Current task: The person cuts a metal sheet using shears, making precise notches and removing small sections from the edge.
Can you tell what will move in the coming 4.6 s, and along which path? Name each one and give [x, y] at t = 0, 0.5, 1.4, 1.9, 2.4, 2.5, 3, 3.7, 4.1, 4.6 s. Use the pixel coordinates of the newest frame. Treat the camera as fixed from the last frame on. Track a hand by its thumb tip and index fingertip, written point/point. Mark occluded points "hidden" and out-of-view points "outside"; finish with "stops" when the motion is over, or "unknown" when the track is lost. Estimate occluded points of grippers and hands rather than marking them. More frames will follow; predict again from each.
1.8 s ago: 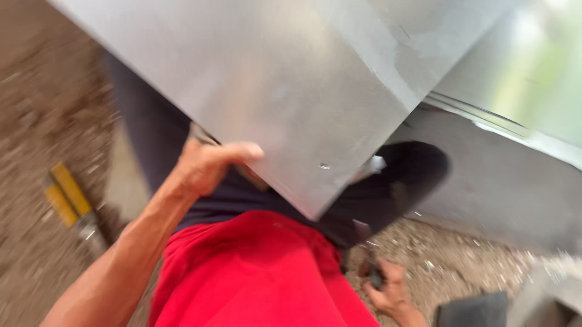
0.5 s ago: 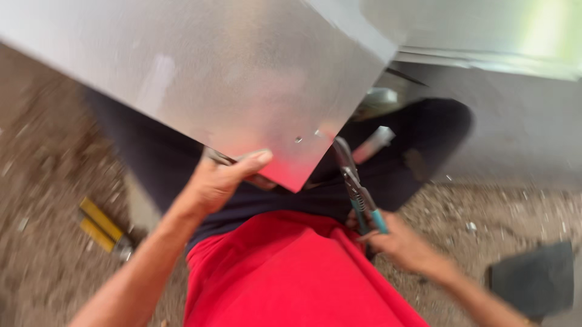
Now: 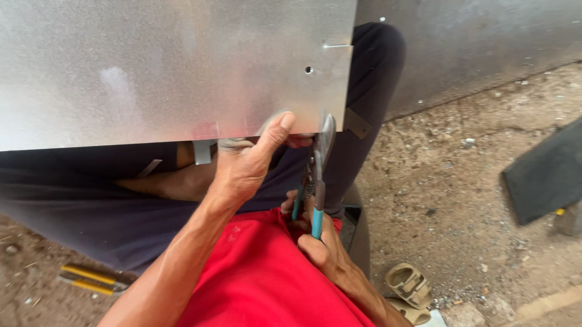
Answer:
large silver metal sheet: [177, 68] [183, 76] [166, 57] [149, 53] [126, 24] [126, 24] [166, 1] [212, 2] [197, 4] [136, 31]
teal-handled shears: [316, 173] [317, 176] [317, 148] [316, 142] [329, 170] [330, 167] [372, 147] [355, 117] [346, 143] [311, 175]
rectangular metal offcut: hidden hidden hidden [330, 75] [345, 55] hidden hidden hidden hidden hidden
left hand: [288, 120]/[296, 118] [290, 127]/[294, 120] [286, 130]/[290, 127] [284, 132]/[289, 130] [319, 40]/[323, 37] [327, 39]/[330, 36] [281, 100]/[284, 88] [367, 69]/[362, 64] [361, 72]/[357, 82] [135, 151]/[136, 138]
right hand: [307, 243]/[291, 197] [304, 240]/[292, 193] [293, 205]/[283, 190] [296, 179]/[297, 177] [323, 219]/[322, 210] [318, 217]/[316, 208] [343, 201]/[332, 185] [325, 176]/[312, 159] [324, 192]/[317, 181] [340, 214]/[329, 197]

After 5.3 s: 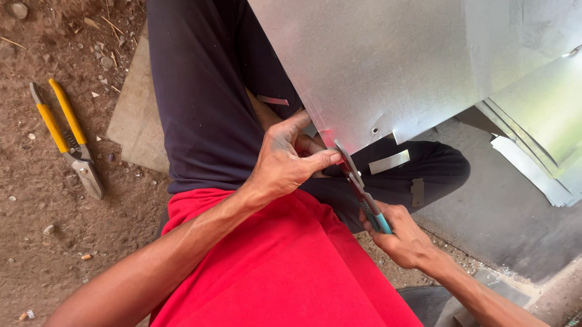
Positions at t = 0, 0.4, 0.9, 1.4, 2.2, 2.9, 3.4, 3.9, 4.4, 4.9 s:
large silver metal sheet: [400, 55] [393, 53] [422, 56] [426, 59] [437, 85] [436, 82] [440, 82] [444, 85] [436, 81] [419, 57]
teal-handled shears: [359, 186] [355, 184] [371, 216] [407, 220] [418, 232] [417, 225] [430, 210] [428, 219] [409, 217] [414, 202]
left hand: [338, 157]/[335, 118] [339, 165]/[330, 121] [331, 158]/[338, 138] [439, 174]/[436, 169] [461, 176]/[454, 171] [456, 181]/[450, 177] [468, 188]/[462, 178] [471, 184]/[459, 180] [455, 182]/[448, 173] [463, 168]/[446, 166]
right hand: [376, 237]/[368, 220] [374, 232]/[366, 219] [376, 250]/[373, 246] [380, 261]/[371, 231] [394, 272]/[386, 244] [400, 276]/[393, 254] [394, 245]/[389, 232] [424, 270]/[412, 257] [382, 263]/[384, 225] [395, 243]/[401, 242]

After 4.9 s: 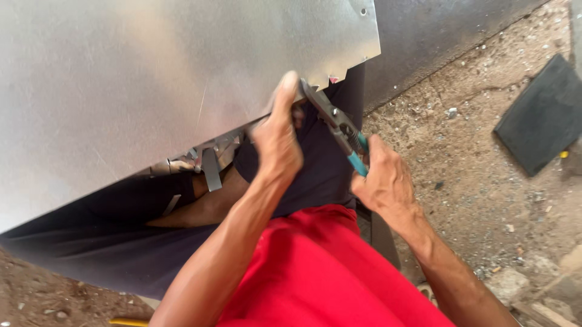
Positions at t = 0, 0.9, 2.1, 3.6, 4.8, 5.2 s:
large silver metal sheet: [159, 80] [173, 63] [165, 67] [158, 107] [171, 88] [128, 100]
teal-handled shears: [338, 125] [338, 162] [343, 165] [315, 146] [339, 140] [351, 149]
left hand: [298, 87]/[301, 91] [327, 98]/[322, 93] [98, 146]/[120, 146] [288, 104]/[295, 107] [278, 127]/[272, 104] outside/[19, 274]
right hand: [357, 173]/[363, 165] [346, 205]/[339, 207] [349, 209]/[341, 201] [312, 208]/[298, 187] [339, 186]/[332, 180] [349, 185]/[342, 179]

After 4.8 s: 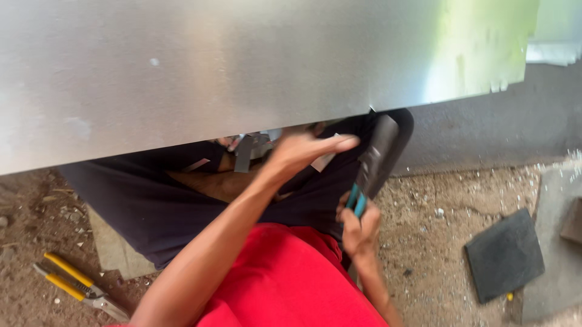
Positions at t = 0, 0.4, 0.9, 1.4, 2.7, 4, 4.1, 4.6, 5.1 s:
large silver metal sheet: [246, 64] [209, 55] [174, 71] [164, 95] [177, 100] [188, 25] [179, 50] [169, 87] [210, 49]
teal-handled shears: [366, 171] [377, 181] [270, 173] [250, 149] [331, 134] [310, 201] stops
small dark metal template: [375, 150] [375, 150] [375, 150] [375, 150] [375, 150] [375, 150] [375, 150] [364, 135] [350, 115]
left hand: [316, 138]/[318, 117] [14, 146]/[40, 150] [200, 118]/[215, 121] [174, 138]/[191, 131] [279, 108]/[286, 108] [41, 170]/[66, 172] [41, 221]/[66, 215] [105, 206]/[105, 215] [262, 131]/[275, 148]
right hand: [347, 212]/[341, 204] [355, 216]/[351, 208] [302, 212]/[290, 194] [302, 181]/[296, 172] [360, 181]/[360, 172] [314, 57]/[323, 70] [302, 104]/[306, 116] [320, 89]/[325, 99] [352, 126]/[358, 113]

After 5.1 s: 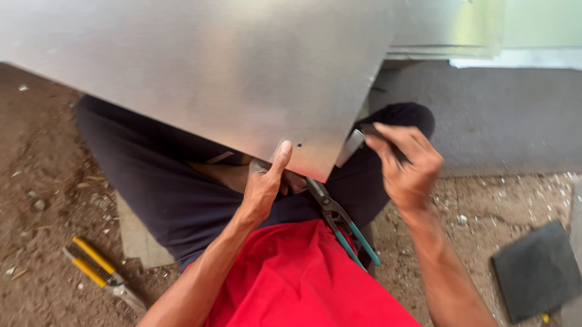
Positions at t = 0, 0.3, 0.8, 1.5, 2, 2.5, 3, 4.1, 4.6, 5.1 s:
large silver metal sheet: [227, 68] [227, 72] [204, 59] [216, 69] [265, 68] [264, 59] [273, 53] [288, 75] [257, 73] [160, 77]
teal-handled shears: [338, 218] [338, 218] [338, 218] [338, 218] [338, 218] [338, 218] [330, 219] [379, 176] [356, 219] [210, 194]
small dark metal template: [373, 131] hidden hidden hidden [399, 171] [409, 164] [376, 160] stops
left hand: [285, 147]/[295, 163] [292, 144]/[301, 154] [287, 151]/[294, 162] [309, 152]/[313, 156] [317, 126]/[308, 129] [319, 123]/[305, 121] [332, 121]/[329, 126] [368, 136]/[368, 138] [251, 134]/[250, 132] [170, 167]/[180, 174]
right hand: [374, 141]/[379, 129] [352, 140]/[353, 134] [343, 184]/[334, 174] [354, 185]/[360, 177] [399, 184]/[404, 177] [404, 162]/[406, 159] [353, 250]/[356, 246] [359, 219]/[352, 217] [370, 252]/[363, 242] [280, 225]/[262, 201]

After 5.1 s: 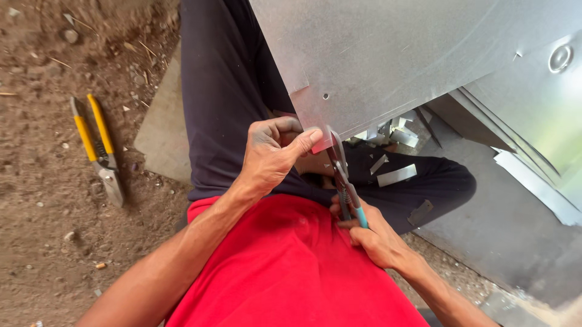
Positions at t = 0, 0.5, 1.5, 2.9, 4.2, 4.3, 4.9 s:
large silver metal sheet: [382, 50] [369, 45] [418, 49] outside [458, 108] [455, 109] [432, 109]
teal-handled shears: [346, 183] [342, 178] [381, 172] [339, 128] [402, 224] [403, 223] [419, 216]
rectangular metal offcut: hidden [301, 116] [369, 149] hidden hidden hidden hidden
left hand: [316, 132]/[314, 142] [306, 124]/[307, 138] [372, 161]/[372, 166] [245, 97]/[257, 84] [470, 192]/[462, 192] [466, 192]/[460, 193] [451, 192]/[445, 191]
right hand: [356, 235]/[336, 198] [347, 218]/[343, 212] [395, 211]/[391, 207] [366, 171]/[347, 154] [388, 265]/[389, 224] [390, 264]/[392, 222] [401, 242]/[395, 231]

